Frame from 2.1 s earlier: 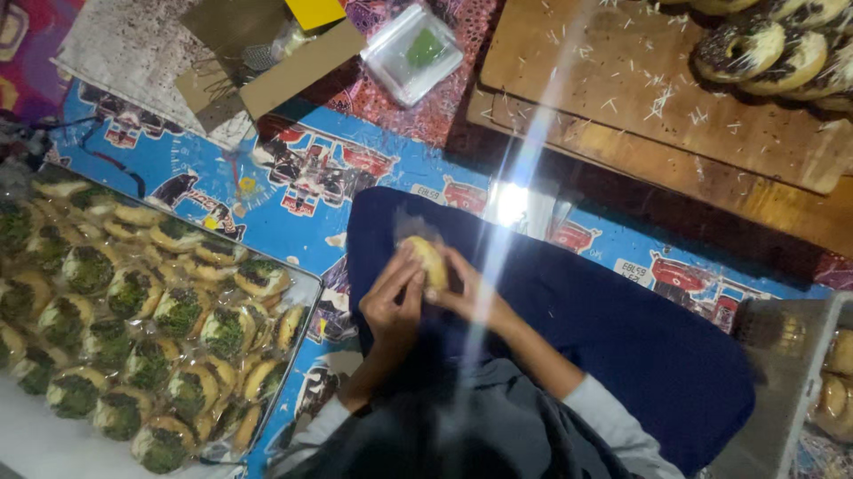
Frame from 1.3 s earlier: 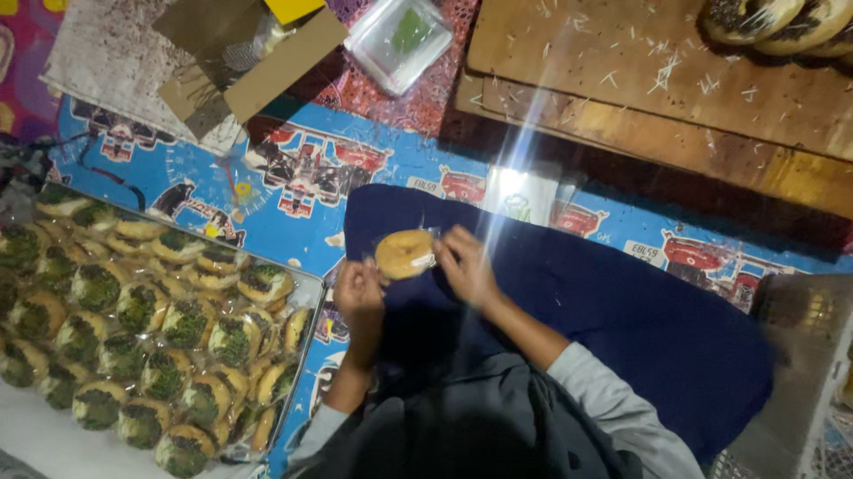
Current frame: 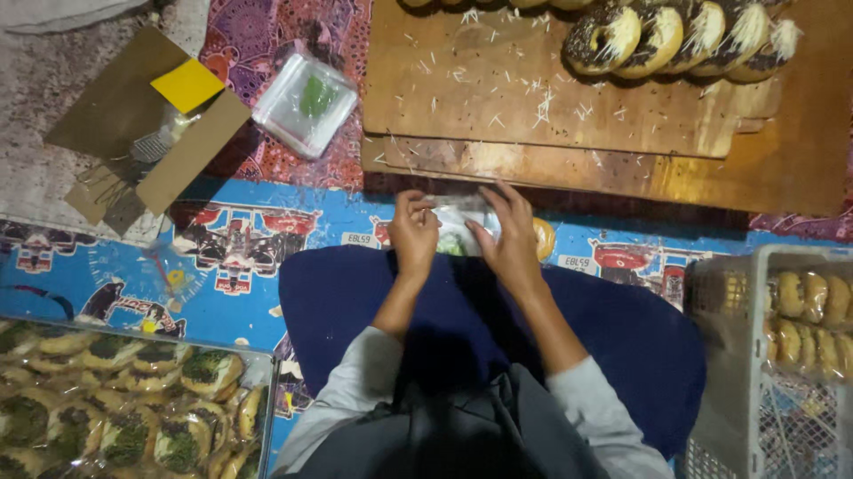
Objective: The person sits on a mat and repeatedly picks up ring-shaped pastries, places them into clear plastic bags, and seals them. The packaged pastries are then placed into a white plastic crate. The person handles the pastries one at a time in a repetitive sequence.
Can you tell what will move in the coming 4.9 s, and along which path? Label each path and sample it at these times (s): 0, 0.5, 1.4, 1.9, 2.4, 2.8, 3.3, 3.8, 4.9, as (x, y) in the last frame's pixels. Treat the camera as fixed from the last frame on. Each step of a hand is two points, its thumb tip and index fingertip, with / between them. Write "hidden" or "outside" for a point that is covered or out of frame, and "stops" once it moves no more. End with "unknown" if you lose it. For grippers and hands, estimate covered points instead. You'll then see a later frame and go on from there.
ring pastry with chocolate and cheese topping: (600, 40) (600, 40) (600, 40) (561, 96) (478, 133) (435, 183) (326, 344) (331, 334) (370, 295)
clear plastic bag with green logo: (453, 224) (478, 237) (486, 142) (441, 110) (475, 131) (427, 184) (325, 336) (330, 327) (370, 295)
left hand: (432, 209)/(426, 192) (471, 229)/(467, 217) (472, 124)/(473, 114) (394, 106)/(429, 86) (480, 180)/(458, 141) (461, 260)/(453, 236) (302, 309)/(309, 299) (303, 322)/(311, 310) (357, 318)/(359, 325)
right hand: (474, 226)/(485, 199) (498, 233)/(495, 225) (557, 153)/(561, 123) (548, 132)/(590, 70) (462, 168)/(507, 111) (446, 207)/(460, 156) (321, 329)/(327, 322) (372, 267)/(367, 241) (416, 286)/(419, 282)

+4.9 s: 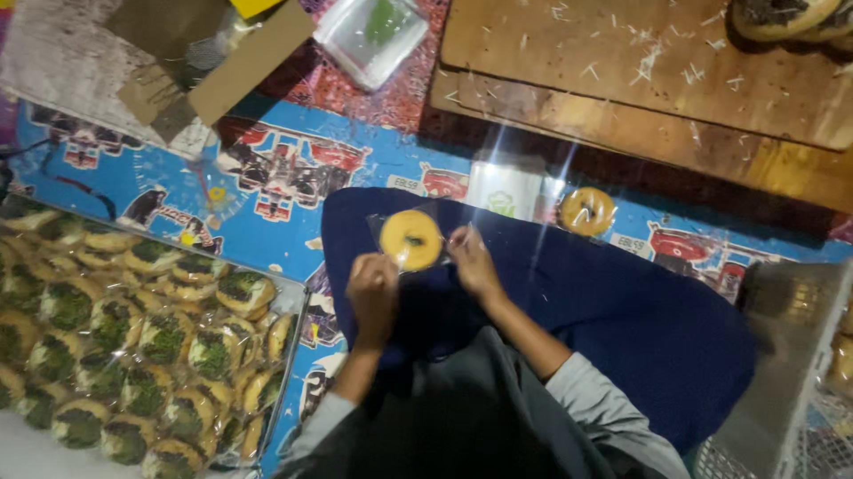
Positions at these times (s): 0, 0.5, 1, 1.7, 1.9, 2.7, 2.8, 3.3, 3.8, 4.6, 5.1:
ring pastry with chocolate and cheese topping: (411, 241) (589, 204) stops
ring pastry with chocolate and cheese topping: (780, 11) (780, 11) (780, 11) (780, 11) (780, 11) (780, 11) (780, 11) (780, 11) (758, 15) (611, 98) (459, 198)
clear plastic bag with green logo: (411, 241) (586, 204) stops
clear plastic bag with green logo: hidden hidden (505, 179) (522, 187) (520, 189) (543, 196) (557, 204) (585, 112) (555, 57) (611, 94) (468, 202)
left hand: (396, 263)/(397, 270) (491, 179)/(495, 164) (511, 190)/(502, 167) (497, 168)/(496, 165) (500, 174)/(504, 170) (524, 166)/(522, 159) (552, 176)/(553, 169) (581, 103)/(584, 82) (506, 34)/(557, 24) (609, 170)/(568, 125) (482, 244)/(484, 224)
right hand: (456, 239)/(457, 235) (605, 190)/(642, 180) (524, 175)/(532, 171) (580, 182)/(585, 172) (552, 173)/(560, 177) (587, 198)/(602, 172) (583, 208)/(585, 185) (641, 165)/(639, 148) (726, 69)/outside (595, 143)/(666, 91) (487, 215)/(496, 175)

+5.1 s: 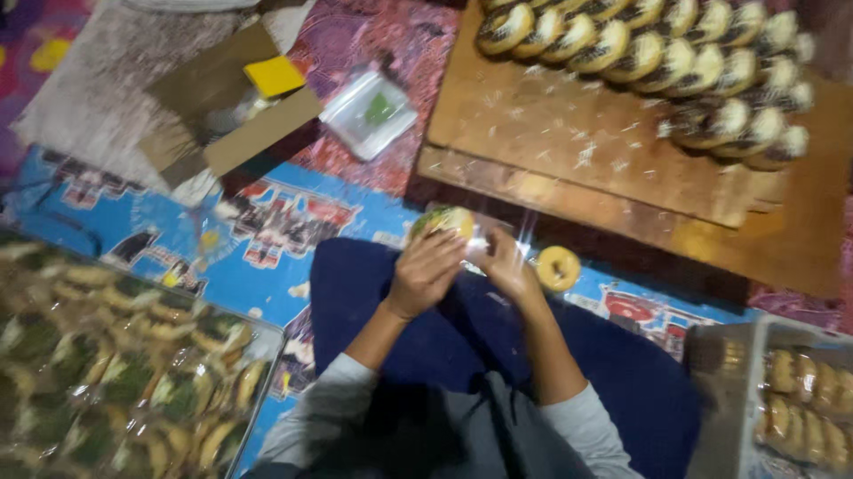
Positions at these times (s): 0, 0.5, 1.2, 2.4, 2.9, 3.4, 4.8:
ring pastry with chocolate and cheese topping: (443, 228) (353, 308) (362, 293) (409, 284) (551, 253) (541, 259) hidden
clear plastic bag with green logo: (450, 230) (348, 303) (359, 288) (409, 283) (553, 252) (547, 258) hidden
left hand: (461, 263)/(463, 244) (338, 285)/(341, 274) (328, 277)/(322, 267) (388, 296)/(386, 307) (535, 238)/(524, 243) (539, 253)/(536, 251) (495, 258)/(495, 240)
right hand: (466, 246)/(475, 214) (349, 294)/(339, 276) (385, 296)/(377, 275) (444, 276)/(451, 269) (569, 248)/(582, 254) (572, 246)/(560, 247) (506, 253)/(508, 243)

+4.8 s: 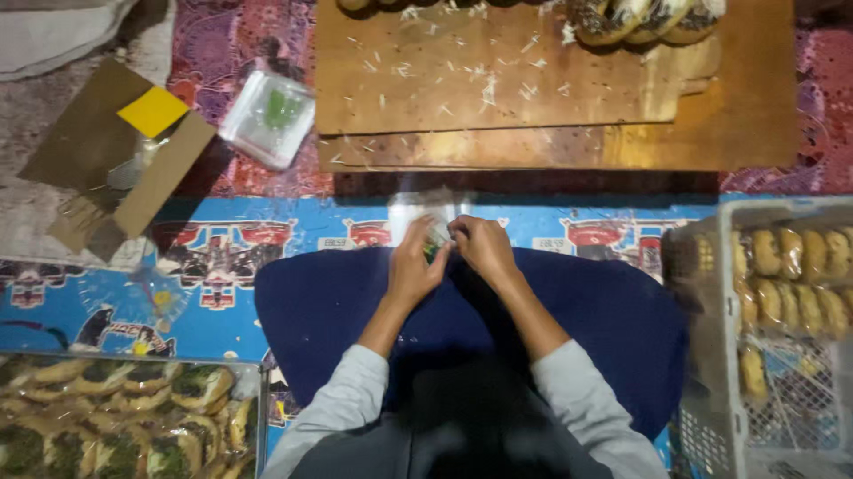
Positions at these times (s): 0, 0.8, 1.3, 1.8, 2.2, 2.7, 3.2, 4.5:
ring pastry with chocolate and cheese topping: (608, 17) (608, 17) (604, 19) (441, 133) (416, 125) (320, 250) (298, 348) (286, 293)
clear plastic bag with green logo: (435, 237) (467, 174) (431, 119) (417, 115) (431, 124) (354, 238) (329, 329) (303, 291)
left hand: (438, 242)/(431, 225) (446, 158)/(448, 129) (395, 97)/(419, 89) (366, 119)/(394, 90) (450, 179)/(405, 147) (356, 285)/(340, 263) (282, 323)/(287, 313) (253, 328)/(263, 327)
right hand: (452, 232)/(453, 221) (459, 211)/(453, 175) (610, 62)/outside (461, 177)/(483, 113) (425, 158)/(445, 104) (362, 257)/(359, 234) (283, 328)/(278, 320) (310, 281)/(315, 286)

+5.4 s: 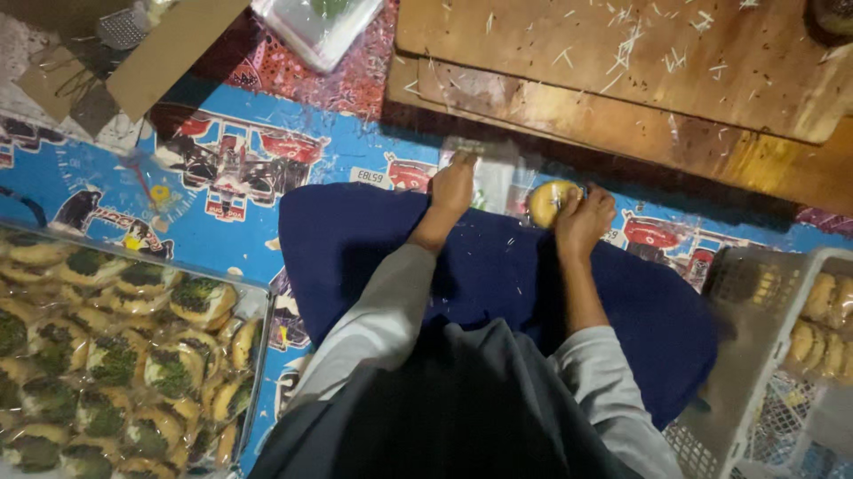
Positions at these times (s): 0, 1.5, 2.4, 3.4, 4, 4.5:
ring pastry with chocolate and cheese topping: hidden outside (587, 124) (326, 344) (309, 319) (332, 311)
clear plastic bag with green logo: (482, 176) (585, 54) (583, 117) (326, 333) (308, 306) (331, 304)
left hand: (464, 174)/(472, 156) (519, 28)/(555, 39) (560, 151)/(554, 103) (320, 279)/(327, 268) (306, 309)/(304, 289) (296, 280)/(316, 273)
right hand: (571, 189)/(588, 184) (843, 45)/outside (562, 167)/(624, 101) (339, 315)/(329, 303) (386, 301)/(378, 258) (361, 265)/(354, 263)

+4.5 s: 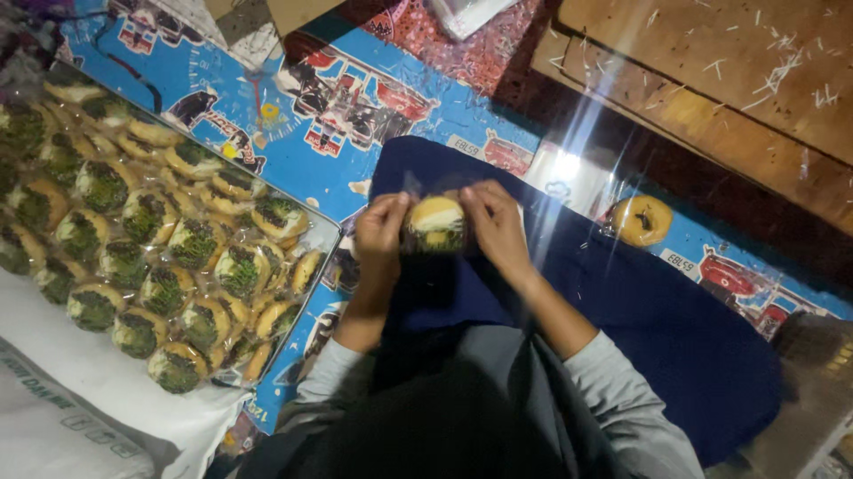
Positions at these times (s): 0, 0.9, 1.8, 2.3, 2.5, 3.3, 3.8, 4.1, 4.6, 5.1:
ring pastry with chocolate and cheese topping: (435, 224) (640, 207) stops
ring pastry with chocolate and cheese topping: outside outside outside outside outside (569, 0) (433, 219) (420, 240) (423, 213) (431, 242)
clear plastic bag with green logo: (435, 218) (639, 206) stops
clear plastic bag with green logo: hidden (571, 169) (625, 109) outside outside outside (434, 211) (421, 234) (422, 204) (431, 239)
left hand: (395, 195)/(411, 196) (552, 162)/(563, 139) (596, 141)/(603, 124) outside outside (559, 63)/(520, 15) (407, 187)/(421, 177) (405, 199)/(412, 193) (402, 205)/(409, 196) (367, 194)/(413, 189)
right hand: (467, 192)/(456, 192) (674, 200)/(682, 200) (600, 134)/(626, 87) outside outside (550, 43)/outside (454, 200)/(460, 187) (424, 218)/(415, 198) (474, 213)/(477, 169) (441, 260)/(444, 203)

